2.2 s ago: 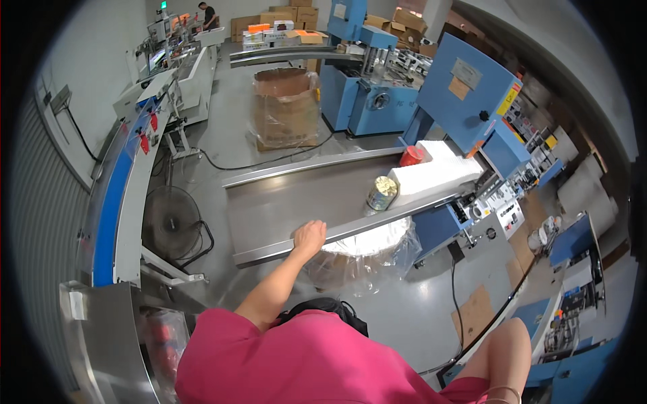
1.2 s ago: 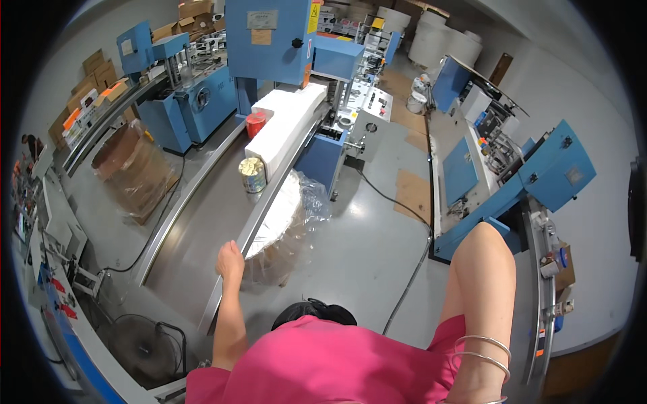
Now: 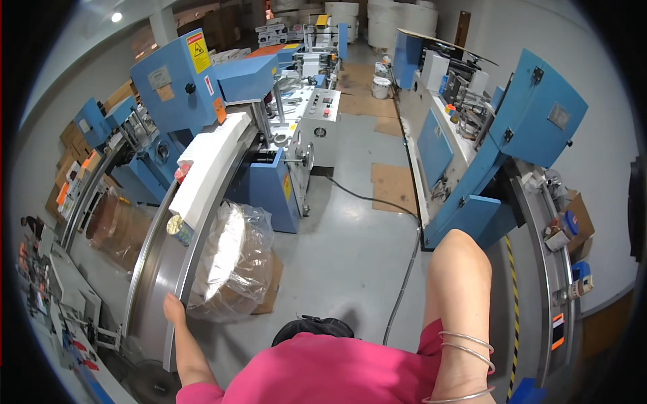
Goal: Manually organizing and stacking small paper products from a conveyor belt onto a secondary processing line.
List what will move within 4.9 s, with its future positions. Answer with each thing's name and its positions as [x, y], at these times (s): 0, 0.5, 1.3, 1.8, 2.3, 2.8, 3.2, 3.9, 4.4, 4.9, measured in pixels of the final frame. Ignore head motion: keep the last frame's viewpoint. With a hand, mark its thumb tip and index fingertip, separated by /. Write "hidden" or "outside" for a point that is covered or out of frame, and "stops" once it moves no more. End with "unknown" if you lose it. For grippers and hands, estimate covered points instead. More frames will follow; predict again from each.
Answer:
tin can with pale yellow top: [180, 229] [180, 229] [180, 229] [180, 229] [173, 227] [167, 236] [160, 237] [155, 235] stops
long row of white folded napkins: [205, 174] [205, 174] [205, 174] [205, 174] [205, 174] [205, 174] [205, 174] [198, 185] [211, 192] [224, 195]
left hand: [168, 292]/[171, 298] [172, 297]/[175, 304] [182, 304]/[186, 310] [177, 301]/[175, 301] [192, 245]/[175, 232] [179, 253]/[162, 239] [164, 253]/[148, 244] [204, 235]/[196, 233] [210, 234]/[194, 229] [212, 231]/[197, 227]
right hand: outside outside [222, 389]/[216, 397] [171, 209]/[170, 204] [190, 234]/[182, 230] [190, 237]/[183, 233] [185, 237]/[182, 232] [205, 237]/[201, 231] [231, 241]/[219, 229] [256, 249]/[243, 235]

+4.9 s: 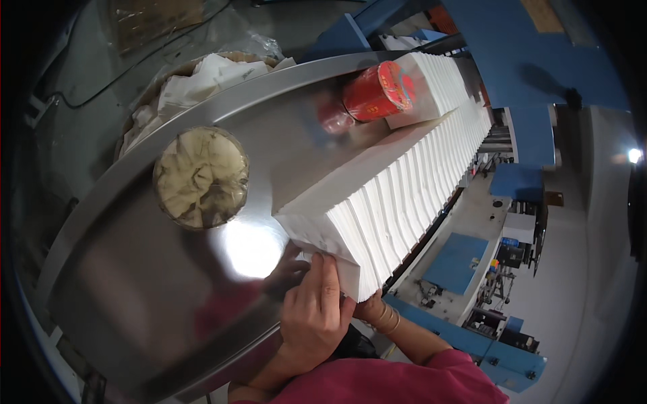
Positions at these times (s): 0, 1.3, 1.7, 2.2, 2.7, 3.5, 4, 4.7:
long row of white folded napkins: [384, 197] [341, 147] [336, 144] [348, 149] [358, 150] [364, 156] [366, 156] [363, 161]
left hand: [349, 296]/[328, 258] [263, 264]/[243, 258] [258, 265]/[237, 262] [279, 261]/[247, 263] [287, 250]/[257, 248] [302, 250]/[263, 243] [309, 250]/[266, 245] [283, 249]/[249, 243]
right hand: [334, 291]/[343, 271] [369, 254]/[365, 245] [371, 253]/[366, 248] [396, 235]/[391, 223] [445, 153]/[450, 141] [437, 157]/[453, 137] [441, 157]/[457, 137] [434, 156]/[446, 138]

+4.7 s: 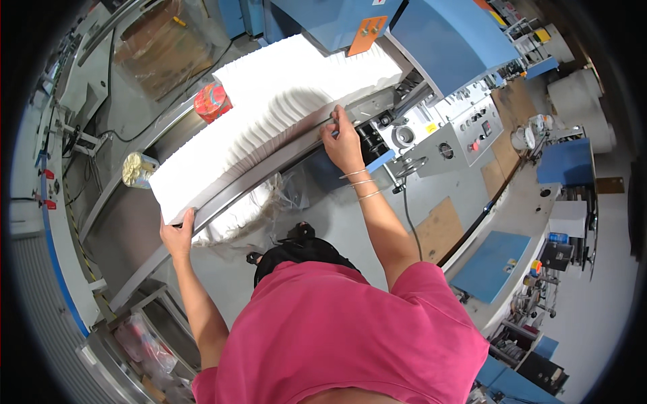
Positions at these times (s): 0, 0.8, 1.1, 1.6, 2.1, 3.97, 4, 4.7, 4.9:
right hand: [325, 128]/[340, 106] [319, 137]/[323, 122] [325, 131]/[331, 114] [346, 108]/[362, 86] [343, 112]/[355, 88] [327, 125]/[333, 99] [327, 125]/[333, 99] [327, 123]/[332, 100] [323, 118]/[329, 101]

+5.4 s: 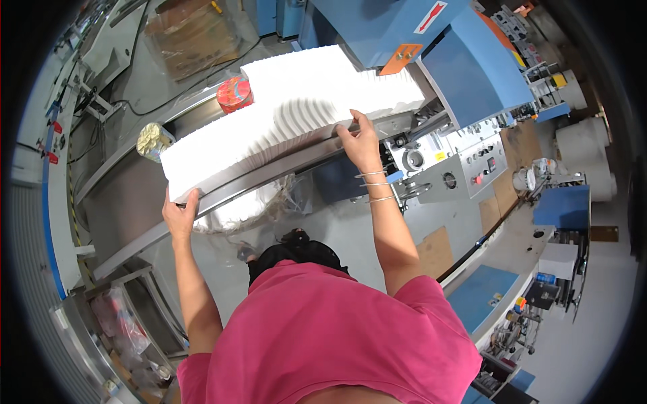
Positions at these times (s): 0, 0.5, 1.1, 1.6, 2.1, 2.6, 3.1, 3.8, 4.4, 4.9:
tin can with pale yellow top: [155, 142] [155, 142] [155, 142] [155, 142] [155, 142] [155, 142] [151, 141] [154, 106] [296, 104] [304, 122]
long row of white folded napkins: [253, 137] [258, 137] [254, 136] [240, 139] [164, 185] [166, 174] [174, 204] [176, 184] [171, 174] [168, 169]
left hand: [195, 190]/[179, 182] [192, 189]/[179, 180] [179, 169]/[187, 169] [181, 174]/[181, 162] [118, 222]/[120, 218] [124, 220]/[123, 213] [124, 238]/[128, 234] [112, 232]/[118, 223] [96, 225]/[108, 218] [96, 220]/[108, 211]
right hand: [340, 128]/[353, 111] [337, 129]/[351, 115] [331, 117]/[349, 114] [308, 132]/[336, 111] [204, 176]/[232, 136] [213, 153]/[240, 122] [143, 163]/[155, 124] [163, 122]/[160, 73] [277, 124]/[294, 97] [248, 106]/[260, 106]

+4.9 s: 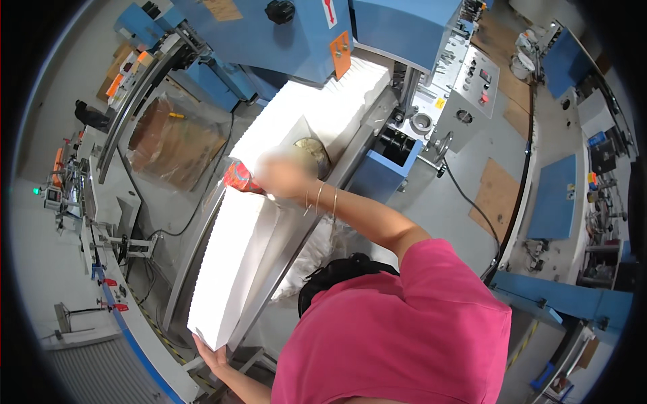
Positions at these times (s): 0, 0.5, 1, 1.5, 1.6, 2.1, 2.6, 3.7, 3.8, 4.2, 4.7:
long row of white folded napkins: [231, 263] [229, 265] [226, 296] [223, 299] [219, 301] [181, 372] outside outside outside outside outside
left hand: [192, 334]/[199, 322] [203, 319]/[212, 312] [195, 336]/[205, 327] [208, 330]/[207, 320] [208, 334]/[206, 324] outside/[190, 398] outside outside outside outside/[193, 403] outside/[185, 403]
right hand: [259, 178]/[268, 171] [243, 220]/[243, 197] [240, 231]/[253, 221] [233, 267]/[235, 245] [230, 270]/[230, 248] [168, 341]/[159, 318] outside outside outside outside outside

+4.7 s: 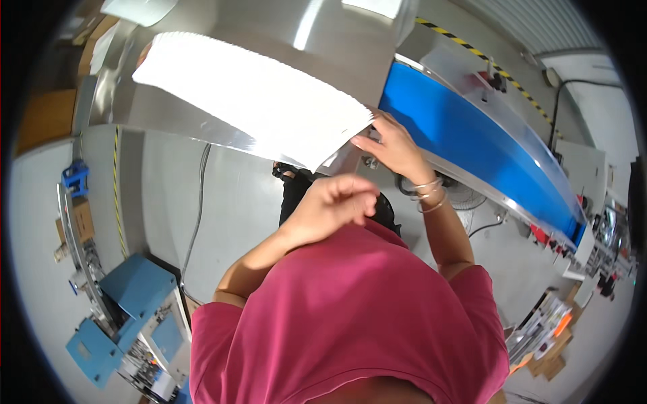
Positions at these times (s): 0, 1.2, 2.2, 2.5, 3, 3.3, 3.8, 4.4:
long row of white folded napkins: [258, 96] [245, 86] [237, 81] [234, 77] [235, 79] [230, 78] [228, 77] [225, 71]
small white napkin bundle: hidden [431, 121] [569, 209] [569, 209] [569, 209] [569, 209] hidden hidden
small white napkin bundle: hidden hidden [462, 129] [564, 204] stops
small white napkin bundle: hidden hidden hidden [339, 122] [440, 121] [497, 154] stops
small white napkin bundle: hidden hidden hidden hidden hidden [329, 113] [393, 117] [510, 161]
left hand: [366, 192]/[370, 180] [322, 138]/[324, 118] [305, 133]/[312, 115] [308, 133]/[321, 122] [301, 125]/[305, 107] [301, 127]/[311, 112] [295, 117]/[298, 99] [299, 122]/[306, 108]
right hand: [357, 141]/[360, 104] [441, 104]/[444, 114] [474, 125]/[486, 132] [368, 134]/[372, 101] [458, 119]/[463, 121] [427, 123]/[446, 99] [416, 108]/[416, 109] [335, 121]/[336, 90]

